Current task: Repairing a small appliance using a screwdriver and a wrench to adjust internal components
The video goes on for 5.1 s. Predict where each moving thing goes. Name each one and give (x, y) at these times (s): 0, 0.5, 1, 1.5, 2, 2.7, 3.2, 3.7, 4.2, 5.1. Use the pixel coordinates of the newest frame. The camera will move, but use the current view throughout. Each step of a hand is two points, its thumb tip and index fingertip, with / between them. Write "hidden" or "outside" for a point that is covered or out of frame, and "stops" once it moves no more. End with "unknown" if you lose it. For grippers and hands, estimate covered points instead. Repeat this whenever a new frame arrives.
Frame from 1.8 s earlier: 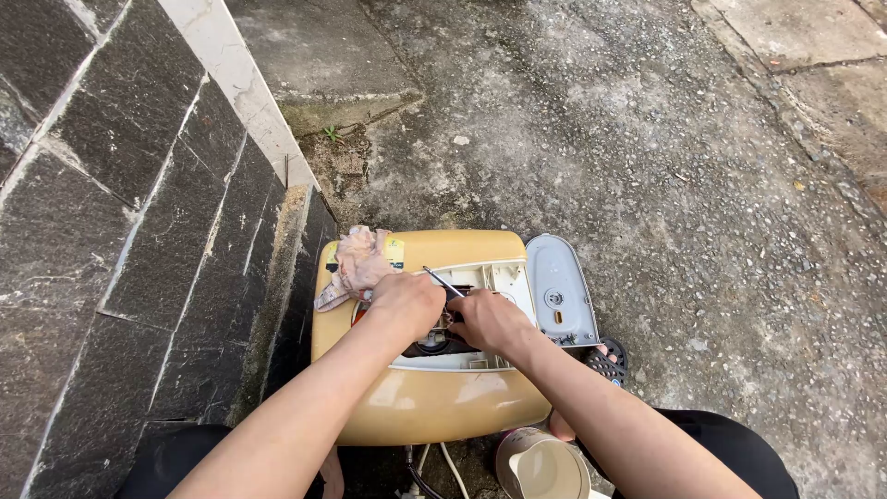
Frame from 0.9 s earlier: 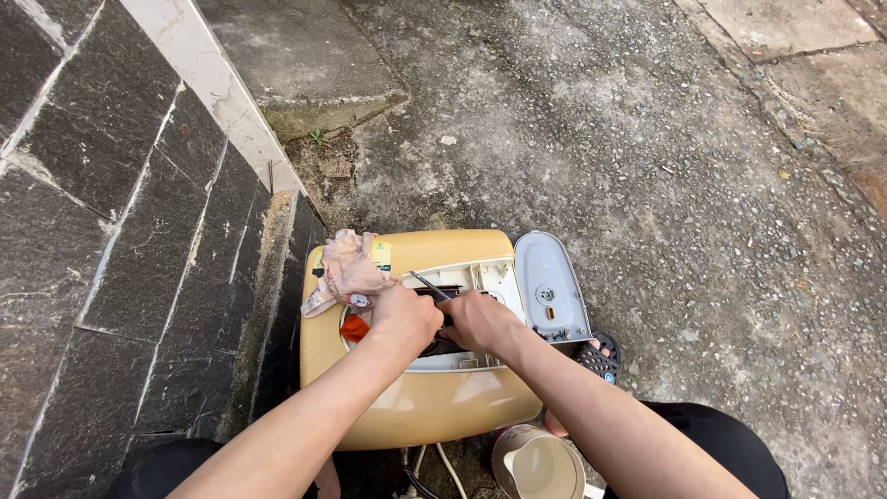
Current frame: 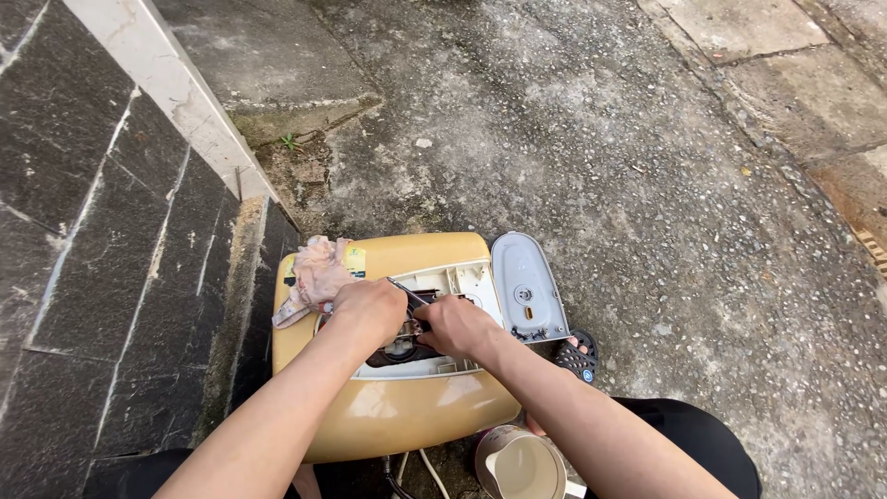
blue and orange screwdriver: (419, 299) (420, 299) (416, 299) (420, 299) (420, 298) (421, 300) (421, 299) (429, 293) (423, 289) (483, 239)
silver combination wrench: hidden hidden hidden hidden hidden hidden hidden (407, 248) (405, 261) (426, 287)
left hand: (384, 312)/(387, 316) (373, 315)/(379, 317) (377, 319)/(383, 327) (389, 312)/(392, 321) (399, 316)/(399, 325) (402, 313)/(404, 324) (393, 308)/(394, 317) (385, 280)/(392, 278) (389, 291)/(382, 285) (418, 248)/(416, 260)
right hand: (422, 338)/(424, 326) (422, 339)/(420, 323) (421, 338)/(420, 323) (424, 336)/(423, 323) (424, 338)/(427, 324) (424, 339)/(430, 323) (420, 337)/(424, 324) (425, 263)/(428, 249) (435, 295)/(419, 275) (498, 245)/(477, 223)

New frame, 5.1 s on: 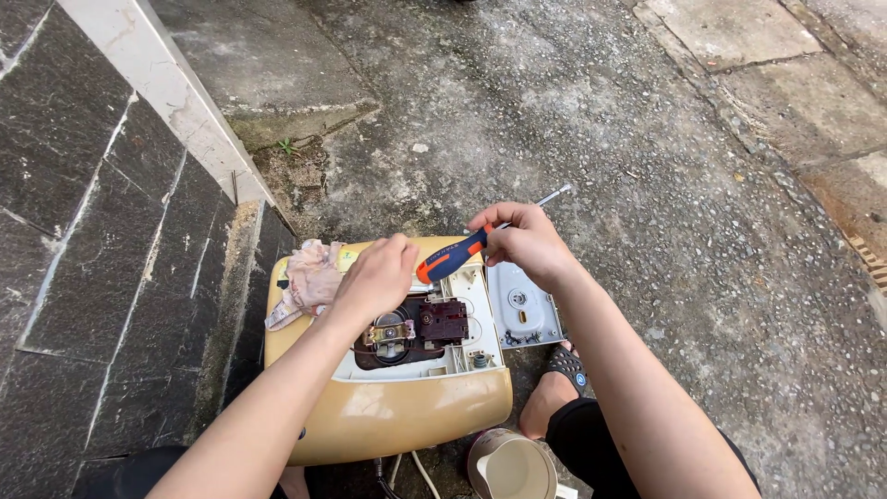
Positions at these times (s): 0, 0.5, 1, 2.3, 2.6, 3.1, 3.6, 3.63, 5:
blue and orange screwdriver: (475, 243) (445, 257) (443, 358) (455, 346) (457, 347) (463, 351) (463, 347) (460, 348) (251, 179)
silver combination wrench: (420, 290) (405, 283) (391, 275) stops
left hand: (412, 251)/(410, 263) (462, 274)/(455, 273) (438, 354)/(436, 347) (450, 330)/(445, 333) (441, 345)/(443, 331) (447, 345)/(447, 331) (451, 344)/(447, 332) (450, 345)/(447, 333) (261, 172)/(277, 181)
right hand: (491, 249)/(470, 227) (515, 240)/(496, 222) (525, 344)/(512, 337) (537, 341)/(537, 342) (538, 337)/(544, 338) (541, 342)/(541, 337) (539, 339)/(535, 335) (539, 339)/(536, 335) (520, 353)/(517, 353)

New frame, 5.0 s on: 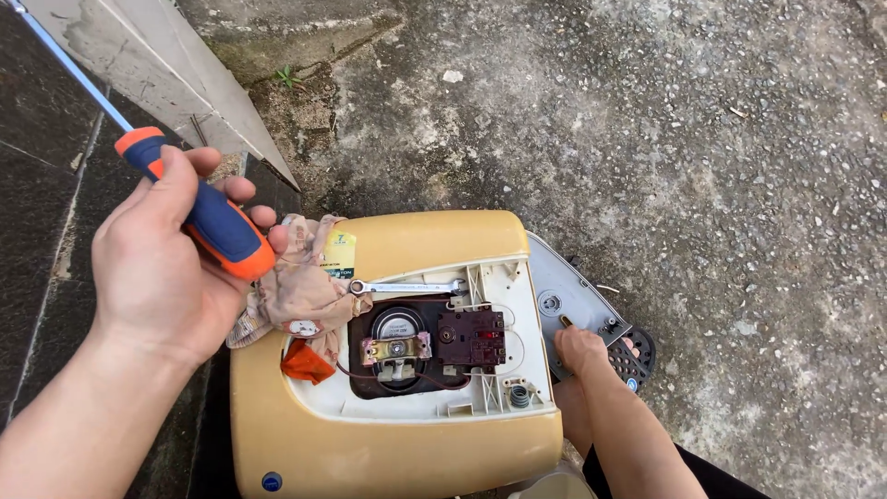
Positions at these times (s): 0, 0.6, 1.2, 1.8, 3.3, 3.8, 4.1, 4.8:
blue and orange screwdriver: (159, 164) (150, 165) (180, 155) (189, 152) (229, 155) (199, 155) (177, 148) (421, 198)
small metal screw: hidden hidden hidden hidden hidden hidden (577, 294) (579, 242)
left hand: (174, 149)/(212, 162) (162, 145)/(203, 159) (192, 140)/(233, 153) (205, 139)/(244, 155) (243, 140)/(275, 154) (217, 141)/(251, 155) (196, 133)/(234, 148) (446, 198)/(458, 207)
right hand: (570, 346)/(566, 343) (596, 328)/(594, 321) (599, 328)/(595, 319) (586, 333)/(586, 330) (575, 336)/(574, 328) (567, 355)/(583, 330) (582, 295)/(576, 296) (584, 244)/(581, 246)

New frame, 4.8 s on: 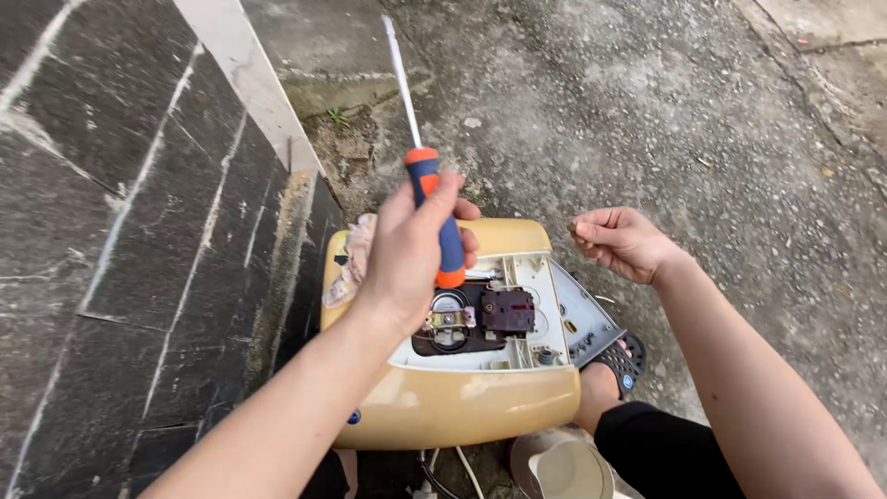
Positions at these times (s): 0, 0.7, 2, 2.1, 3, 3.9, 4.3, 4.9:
blue and orange screwdriver: (425, 175) (289, 154) (288, 146) (284, 142) (297, 138) (301, 140) (307, 139) (282, 133)
grey oval plastic cover: (579, 319) (579, 319) (579, 319) (579, 319) (559, 298) (564, 304) (563, 294) (563, 294)
left hand: (452, 174)/(461, 186) (306, 150)/(339, 166) (304, 139)/(341, 157) (302, 135)/(334, 153) (315, 127)/(352, 146) (321, 130)/(354, 148) (325, 129)/(360, 147) (298, 122)/(335, 142)
right hand: (577, 229)/(574, 231) (567, 352)/(576, 335) (585, 321)/(578, 321) (577, 313)/(578, 320) (589, 311)/(587, 311) (589, 309)/(602, 299) (571, 296)/(587, 299) (573, 322)/(573, 321)

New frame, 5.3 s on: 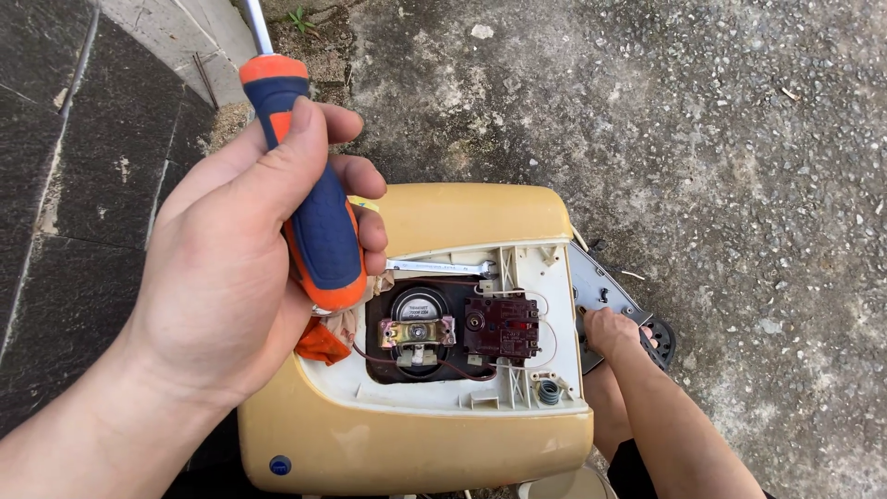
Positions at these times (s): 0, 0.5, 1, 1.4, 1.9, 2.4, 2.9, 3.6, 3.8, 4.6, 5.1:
blue and orange screwdriver: (288, 122) (296, 128) (295, 129) (303, 125) (313, 127) (306, 127) (283, 132) (256, 169) (271, 164) (287, 160) (300, 153)
left hand: (308, 114)/(352, 132) (317, 116)/(358, 137) (317, 119)/(359, 136) (326, 114)/(368, 135) (334, 115)/(375, 138) (327, 116)/(372, 137) (306, 122)/(360, 134) (282, 169)/(330, 180) (294, 167)/(341, 176) (305, 161)/(353, 172) (320, 153)/(368, 165)
right hand: (596, 322)/(594, 323) (598, 329)/(590, 323) (599, 352)/(594, 322) (593, 313)/(595, 312) (604, 315)/(601, 316) (593, 332)/(599, 327) (617, 271)/(624, 264) (597, 301)/(574, 300) (588, 298)/(579, 297) (584, 304)/(577, 298) (593, 301)/(585, 298)

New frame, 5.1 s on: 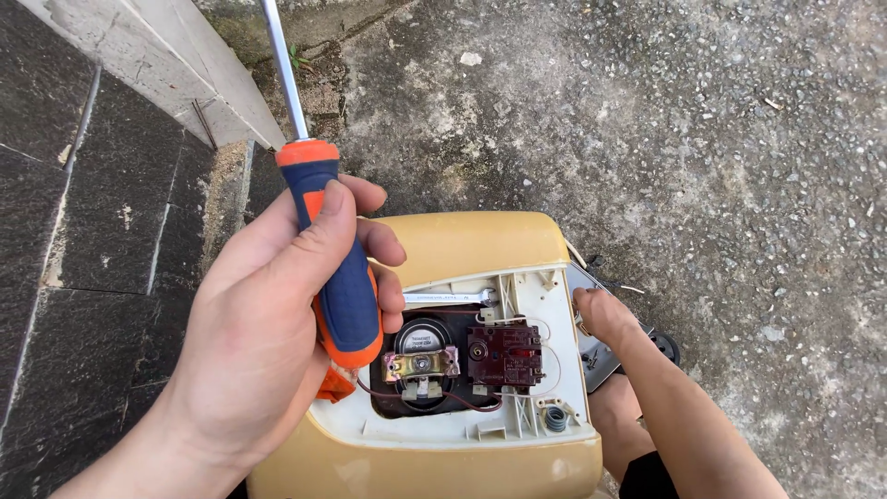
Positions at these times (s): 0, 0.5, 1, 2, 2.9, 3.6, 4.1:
blue and orange screwdriver: (317, 197) (344, 225) (347, 304) (332, 292) (319, 270) (277, 273) (288, 269)
small metal screw: hidden (610, 170) (422, 334) hidden hidden hidden hidden
left hand: (337, 197)/(379, 203) (393, 216)/(402, 237) (422, 328)/(412, 319) (412, 331)/(384, 303) (382, 283)/(370, 271) (344, 284)/(340, 273) (352, 282)/(348, 269)
right hand: (595, 312)/(587, 310) (607, 172)/(609, 178) (417, 341)/(415, 349) (392, 371)/(386, 344) (453, 356)/(449, 355) (464, 350)/(463, 365) (459, 344)/(463, 357)

